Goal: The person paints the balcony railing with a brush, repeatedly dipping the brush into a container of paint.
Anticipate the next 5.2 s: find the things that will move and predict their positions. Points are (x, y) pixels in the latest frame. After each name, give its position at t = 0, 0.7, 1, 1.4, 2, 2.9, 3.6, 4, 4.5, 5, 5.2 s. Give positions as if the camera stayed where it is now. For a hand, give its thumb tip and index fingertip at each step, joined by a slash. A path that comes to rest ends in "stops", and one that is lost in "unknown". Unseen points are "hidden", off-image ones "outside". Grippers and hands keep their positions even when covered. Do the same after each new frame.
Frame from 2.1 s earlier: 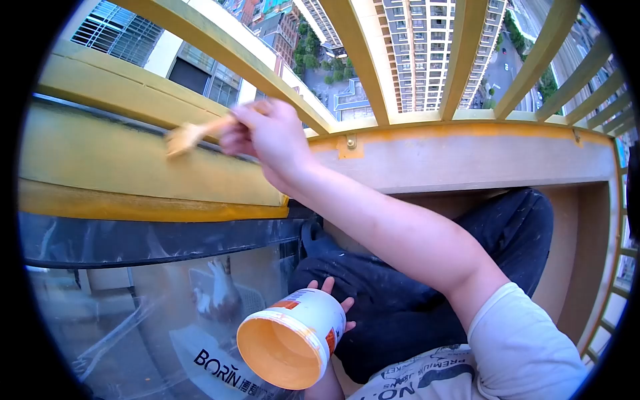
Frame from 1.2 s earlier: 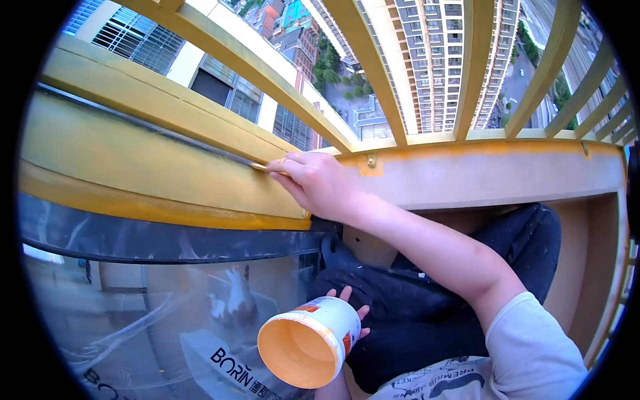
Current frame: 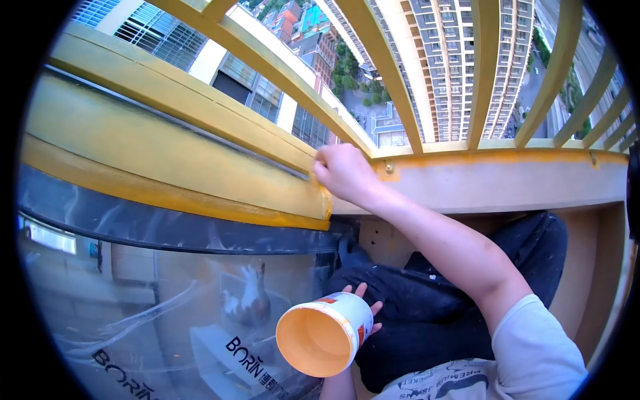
small yellow paintbrush: (315, 176) (269, 178) (93, 128) (370, 214) (323, 370) (308, 330) (85, 49) (116, 82) hidden (54, 85) hidden
white tub of yellow paint: (323, 333) (327, 327) (329, 327) (330, 327) (332, 316) (342, 315) (332, 317) (330, 314) stops
right hand: (320, 158)/(326, 160) (265, 169)/(268, 182) (98, 94)/(111, 124) (379, 213)/(375, 211) (343, 361)/(322, 340) (297, 332)/(309, 324) (89, 45)/(103, 38) (114, 79)/(129, 78) (63, 57)/(65, 55) unknown

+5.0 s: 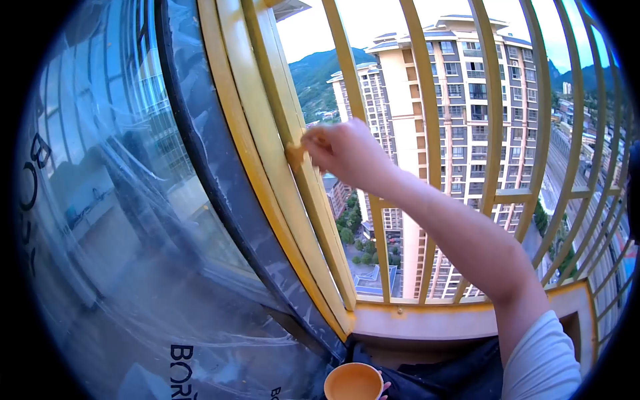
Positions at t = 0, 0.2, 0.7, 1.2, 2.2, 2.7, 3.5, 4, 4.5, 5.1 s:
small yellow paintbrush: (303, 147) (263, 34) (279, 86) (279, 68) (283, 93) (275, 75) (325, 242) (337, 232) (353, 253) (312, 137)
left hand: (331, 381)/(364, 370) (329, 381)/(363, 370) (335, 385)/(363, 372) (329, 387)/(361, 374) (327, 385)/(359, 371) (330, 386)/(359, 371) (333, 390)/(358, 374) (336, 385)/(364, 373) (363, 387)/(381, 369) unknown
right hand: (308, 143)/(309, 149) (278, 50)/(277, 47) (276, 83)/(279, 84) (279, 67)/(286, 73) (282, 78)/(287, 86) (283, 96)/(281, 87) (342, 253)/(328, 241) (342, 242)/(333, 230) (358, 262)/(350, 243) (334, 169)/(322, 145)

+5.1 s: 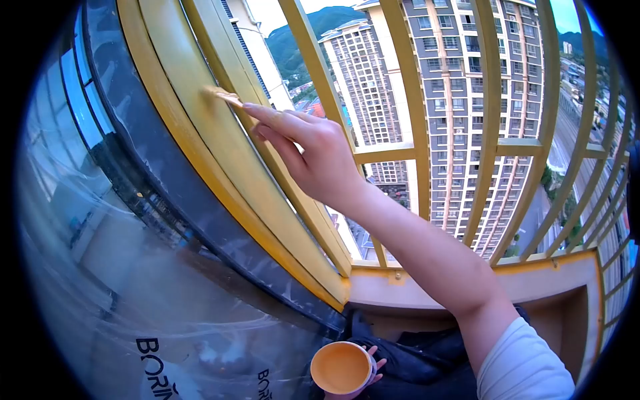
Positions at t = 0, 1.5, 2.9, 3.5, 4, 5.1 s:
small yellow paintbrush: (240, 104) (447, 311) hidden (456, 307) (384, 359) (306, 187)
right hand: (272, 134)/(253, 110) (460, 306)/(451, 309) unknown

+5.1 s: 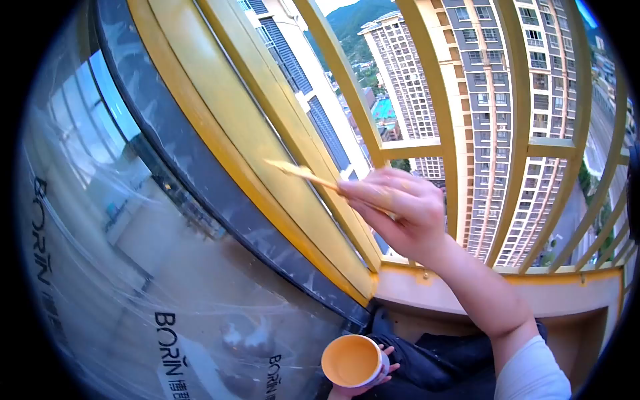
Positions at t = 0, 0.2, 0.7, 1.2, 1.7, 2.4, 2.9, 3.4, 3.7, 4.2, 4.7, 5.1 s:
small yellow paintbrush: (322, 182) (286, 150) (254, 111) (286, 120) (321, 211) (347, 216) (425, 311) (445, 303) (440, 294) (443, 297) stops
right hand: (355, 205)/(345, 184) (321, 175)/(308, 160) (274, 113)/(265, 110) (318, 145)/(302, 137) (340, 212)/(328, 211) (370, 235)/(355, 227) (437, 312)/(432, 309) (458, 299)/(452, 303) (452, 296)/(447, 296) stops

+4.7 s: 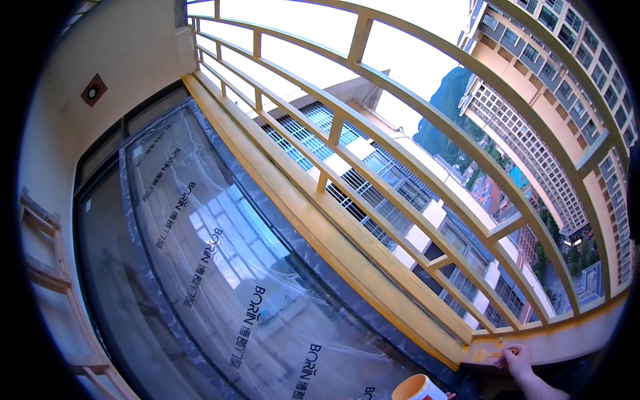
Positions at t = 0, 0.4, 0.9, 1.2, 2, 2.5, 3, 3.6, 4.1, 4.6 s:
small yellow paintbrush: (496, 354) (496, 355) (489, 354) (497, 336) (419, 366) (424, 360) (465, 283) (448, 256) (450, 256) (421, 268)
white tub of yellow paint: hidden hidden (427, 394) (456, 387) (437, 389) (436, 393) (434, 393) hidden hidden hidden
right hand: (506, 350)/(503, 353) (506, 350)/(503, 353) (499, 352)/(495, 355) (509, 331)/(504, 331) (419, 365)/(421, 363) (421, 362)/(422, 361) (476, 291)/(466, 282) (457, 268)/(452, 261) (457, 268)/(454, 261) (430, 277)/(423, 268)

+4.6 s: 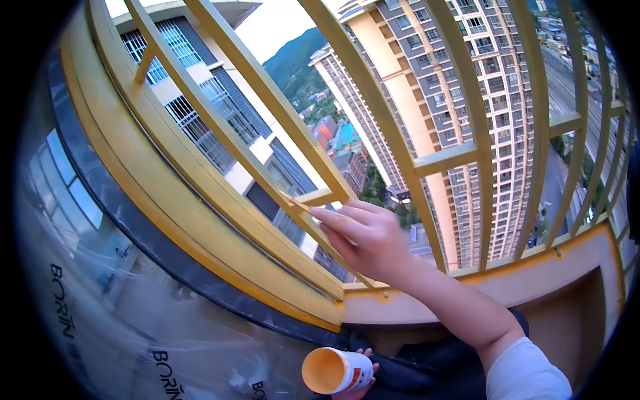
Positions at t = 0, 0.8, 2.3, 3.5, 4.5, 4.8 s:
small yellow paintbrush: (307, 209) (253, 214) (143, 74) (170, 79) (220, 141) (227, 153)
right hand: (325, 226)/(314, 210) (263, 224)/(257, 215) (153, 82)/(154, 73) (169, 74)/(179, 77) (225, 128)/(234, 137) (230, 128)/(237, 139)

